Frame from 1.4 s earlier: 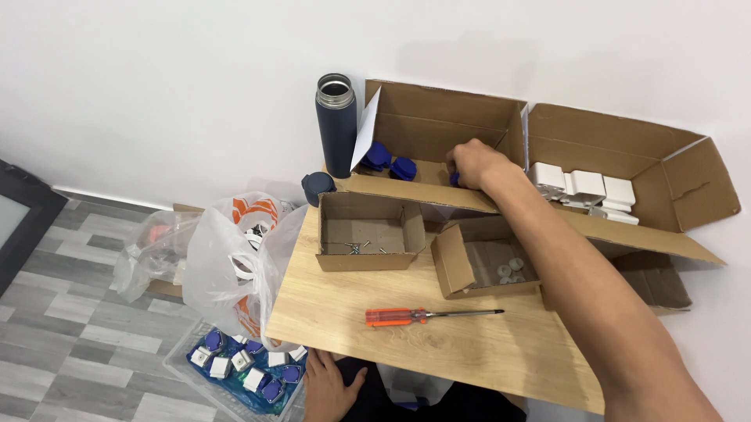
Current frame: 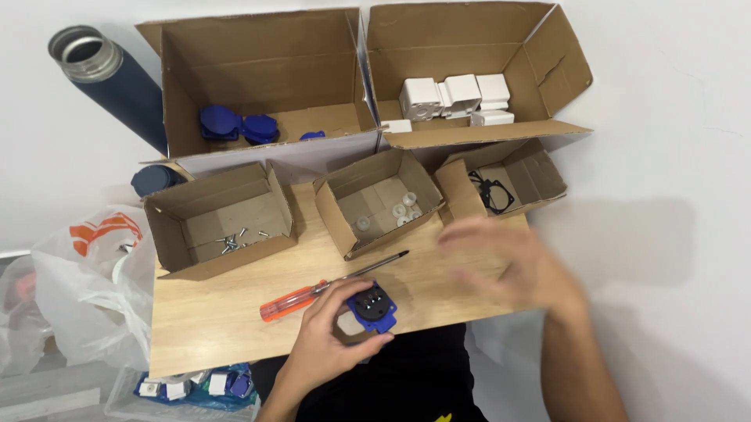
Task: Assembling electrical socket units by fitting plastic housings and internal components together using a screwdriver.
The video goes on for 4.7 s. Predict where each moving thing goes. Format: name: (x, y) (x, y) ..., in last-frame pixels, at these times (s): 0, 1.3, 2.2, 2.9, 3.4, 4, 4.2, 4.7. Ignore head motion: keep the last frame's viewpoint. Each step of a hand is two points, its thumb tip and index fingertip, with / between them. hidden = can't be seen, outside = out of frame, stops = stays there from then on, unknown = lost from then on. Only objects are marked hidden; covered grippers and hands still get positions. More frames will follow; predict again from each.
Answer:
black rubber gasket: (495, 195) (503, 174) (372, 287) stops
left hand: (391, 337)/(373, 284) (388, 333)/(383, 290) (378, 328)/(368, 270) (377, 326)/(370, 270) (377, 327)/(370, 272) (381, 326)/(375, 279) (378, 321)/(374, 296) (374, 311)/(373, 305)
right hand: (450, 274)/(440, 253) (522, 179)/(529, 175) (395, 290)/(392, 294) (394, 297)/(390, 302) (394, 295)/(388, 300) (393, 297)/(388, 301) (394, 300)/(389, 300) (394, 305)/(392, 305)

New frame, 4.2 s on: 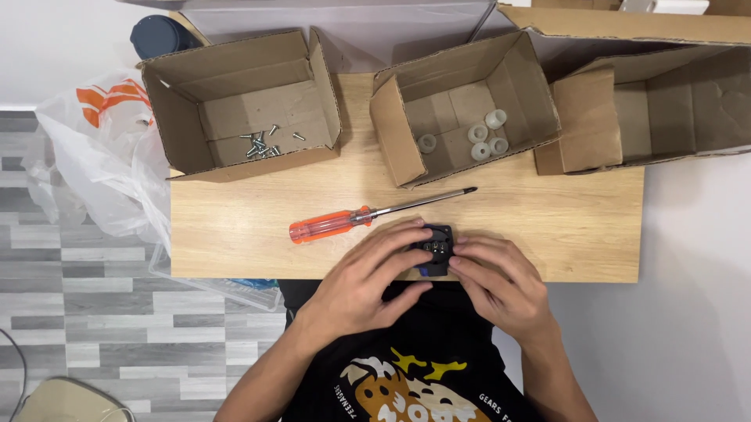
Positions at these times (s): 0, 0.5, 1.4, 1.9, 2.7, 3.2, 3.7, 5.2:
blue socket with black terminal block: (433, 251) (436, 252) (436, 251) (433, 253) (431, 255) (434, 254) (438, 250) (405, 265)
black rubber gasket: (435, 250) (437, 252) (436, 252) (433, 254) (431, 259) (434, 259) (437, 252) (407, 265)
left hand: (429, 281)/(432, 254) (426, 268)/(426, 262) (430, 274)/(426, 269) (429, 278)/(422, 261) (422, 272)/(424, 235) (417, 245)/(421, 246) (426, 259)/(429, 225) (415, 285)/(424, 245)
right hand: (452, 258)/(448, 259) (450, 263)/(449, 264) (456, 263)/(445, 265) (464, 251)/(454, 234) (450, 248)/(450, 238) (451, 245)/(448, 241) (459, 239)/(456, 229) outside

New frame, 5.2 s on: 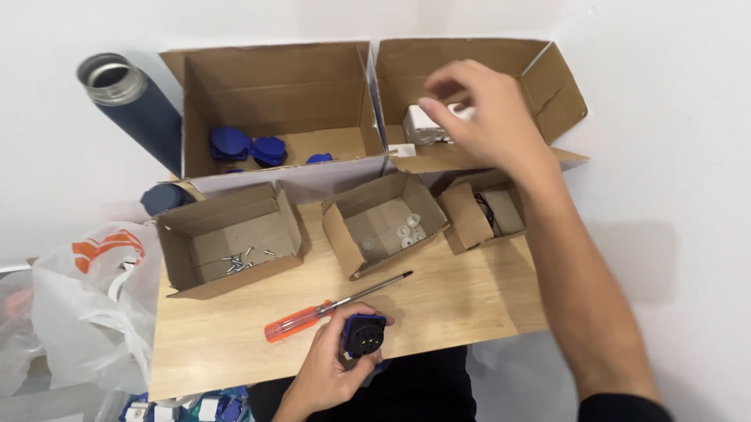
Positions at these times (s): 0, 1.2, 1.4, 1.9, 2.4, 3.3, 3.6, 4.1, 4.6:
blue socket with black terminal block: (364, 336) (362, 324) (358, 324) (356, 321) (344, 326) (405, 306) (411, 307) (410, 306) (411, 313)
black rubber gasket: (365, 336) (363, 325) (359, 325) (358, 322) (345, 329) hidden hidden hidden hidden
white plastic socket housing: (424, 123) (469, 154) (455, 251) (411, 322) (405, 317) (418, 315) (419, 310) stops
left hand: (375, 353)/(375, 316) (357, 351)/(360, 293) (345, 344)/(349, 291) (348, 347)/(347, 289) (360, 344)/(349, 297) (410, 323)/(409, 310) (422, 328)/(410, 314) (419, 326)/(407, 307) (417, 330)/(426, 285)
right hand: (424, 103)/(425, 92) (460, 190)/(502, 114) (447, 281)/(492, 204) (412, 346)/(415, 293) (407, 343)/(418, 282) (411, 338)/(419, 283) (413, 335)/(419, 285) (410, 335)/(418, 287) (406, 339)/(419, 286)

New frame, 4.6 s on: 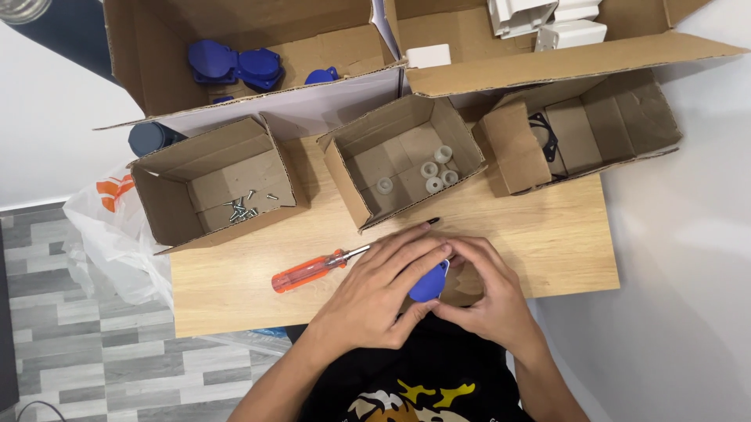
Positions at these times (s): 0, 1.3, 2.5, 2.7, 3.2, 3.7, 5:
blue socket with black terminal block: (428, 280) (426, 271) (397, 293) (392, 293) (392, 294) (394, 300) (393, 336)
white plastic socket housing: (445, 270) (442, 263) (417, 284) (414, 281) (412, 281) (413, 283) (412, 300)
translucent white cable grommet: (384, 184) hidden (444, 271) (434, 280) (424, 287) (428, 292) hidden
left hand: (435, 300)/(450, 248) (431, 310)/(431, 274) (394, 305)/(401, 295) (392, 307)/(389, 295) (386, 305)/(387, 295) (390, 310)/(386, 304) (376, 346)/(377, 354)
right hand: (427, 299)/(445, 242) (401, 190)/(388, 190) (445, 290)/(444, 267) (437, 292)/(434, 277) (433, 290)/(424, 288) (431, 297)/(427, 285) (432, 326)/(432, 308)

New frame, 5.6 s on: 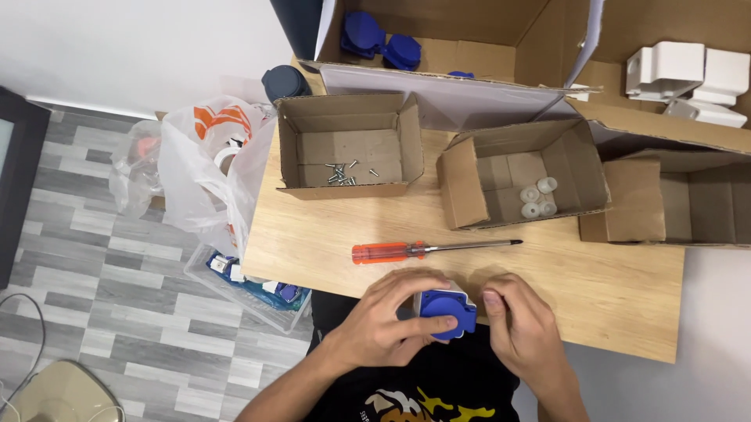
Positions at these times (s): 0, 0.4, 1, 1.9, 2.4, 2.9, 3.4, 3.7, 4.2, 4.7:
blue socket with black terminal block: (446, 314) (442, 299) stops
white plastic socket housing: (440, 294) (442, 283) (439, 276) stops
orange-handled screwdriver: (426, 250) (426, 250) (429, 247) (267, 179) (299, 160) (330, 240) (393, 287) stops
small silver screw: hidden hidden hidden hidden hidden (511, 200) (538, 292) (539, 297) (532, 298) (528, 295)
left hand: (439, 323)/(455, 322) (448, 332)/(448, 300) (391, 261)/(395, 247) (215, 224)/(126, 172) (269, 178)/(226, 147) (252, 275)/(183, 260) (337, 305)/(296, 281) (334, 303)/(297, 277) (337, 298)/(300, 274) (338, 294)/(301, 270)
right hand: (491, 294)/(485, 298) (486, 291)/(482, 289) (541, 291)/(531, 296) (541, 328)/(536, 330) (538, 307)/(526, 313) (547, 300)/(547, 277) (538, 304)/(542, 286) (537, 301)/(542, 293) (529, 303)/(533, 295) (524, 300)/(527, 292)

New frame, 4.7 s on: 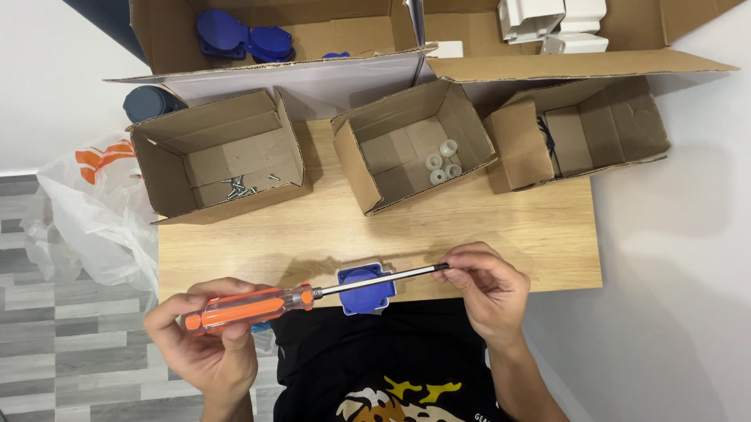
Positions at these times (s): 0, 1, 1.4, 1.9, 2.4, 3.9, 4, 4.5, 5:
blue socket with black terminal block: (365, 288) (365, 288) (388, 266) (389, 258) (388, 258) hidden hidden (391, 261) (394, 266)
white plastic socket housing: (364, 268) (364, 268) (373, 249) (371, 256) (371, 254) hidden hidden (379, 273) (387, 273)
orange-handled screwdriver: (315, 294) (251, 308) (197, 329) (253, 341) (279, 335) hidden hidden (379, 291) (428, 363)
small silver screw: (451, 266) (416, 270) (371, 273) (350, 289) (344, 281) hidden hidden (363, 335) hidden
left hand: (238, 324)/(195, 309) (204, 333)/(94, 319) (138, 362)/outside (58, 406)/(227, 336) (200, 411)/(273, 332) (321, 367)/(380, 372) (337, 380)/(404, 386) (420, 195)/(416, 204) (368, 366)/(452, 381)
right hand: (448, 272)/(449, 264) (393, 322)/(408, 246) (376, 291)/(381, 247) (373, 290)/(379, 238) (368, 293)/(379, 237) (384, 267)/(387, 232) (384, 271)/(389, 237) (373, 296)/(387, 240) (373, 291)/(393, 238)

